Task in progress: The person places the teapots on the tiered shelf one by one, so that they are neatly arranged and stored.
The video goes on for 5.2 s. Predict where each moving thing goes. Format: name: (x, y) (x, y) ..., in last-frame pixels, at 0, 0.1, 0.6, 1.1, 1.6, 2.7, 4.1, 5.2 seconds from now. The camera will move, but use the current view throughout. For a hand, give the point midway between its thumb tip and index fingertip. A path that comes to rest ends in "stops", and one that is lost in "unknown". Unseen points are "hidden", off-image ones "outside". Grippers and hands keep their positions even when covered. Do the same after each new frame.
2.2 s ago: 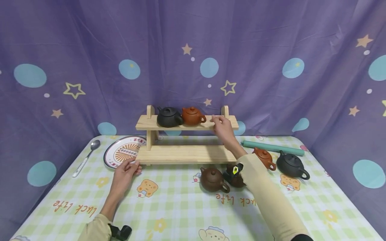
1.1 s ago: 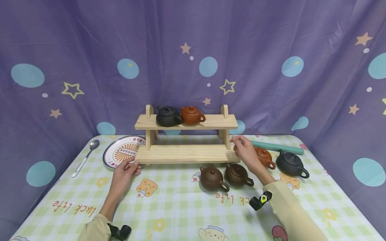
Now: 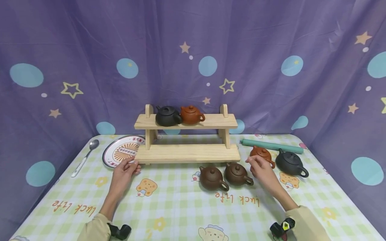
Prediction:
right hand: (243, 159) (244, 160) (248, 168) (249, 175) (248, 177) (243, 180) (246, 177) (245, 170)

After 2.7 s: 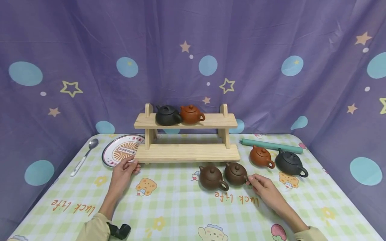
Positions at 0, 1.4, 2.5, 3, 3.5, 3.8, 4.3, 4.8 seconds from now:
brown clay teapot: (236, 174) (236, 172) (235, 167) (233, 159) (229, 153) (228, 148) (228, 141) (227, 135)
right hand: (243, 179) (246, 176) (244, 169) (244, 162) (240, 154) (239, 150) (238, 143) (237, 137)

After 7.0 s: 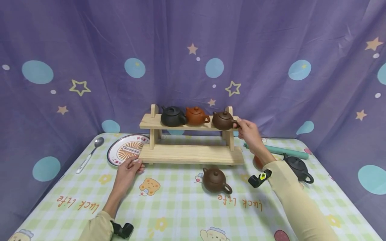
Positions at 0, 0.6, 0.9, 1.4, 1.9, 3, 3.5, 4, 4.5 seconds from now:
right hand: (232, 123) (228, 121) (228, 120) (226, 119) (232, 118) (240, 150) (237, 169) (233, 179) (231, 182)

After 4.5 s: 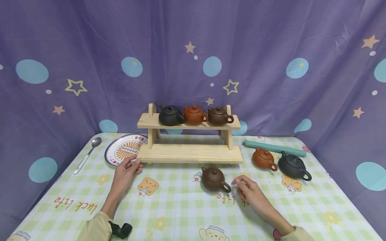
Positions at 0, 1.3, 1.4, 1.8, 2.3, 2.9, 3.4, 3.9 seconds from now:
right hand: (229, 180) (224, 184) (223, 185) (222, 186) (220, 187) (221, 187) stops

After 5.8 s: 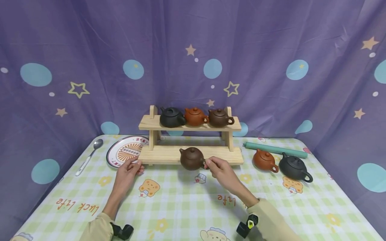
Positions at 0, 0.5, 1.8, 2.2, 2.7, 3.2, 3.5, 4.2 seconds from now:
round brown clay teapot: (192, 159) (186, 154) (175, 151) (174, 150) stops
right hand: (201, 164) (194, 159) (182, 156) (181, 156) stops

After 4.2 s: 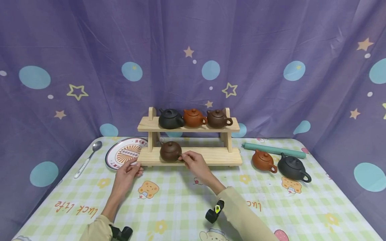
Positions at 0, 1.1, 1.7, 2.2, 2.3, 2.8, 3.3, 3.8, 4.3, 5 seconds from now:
right hand: (177, 157) (198, 161) (216, 165) (237, 166) (242, 166) (261, 165) (274, 166) (277, 165) (271, 166) (268, 167)

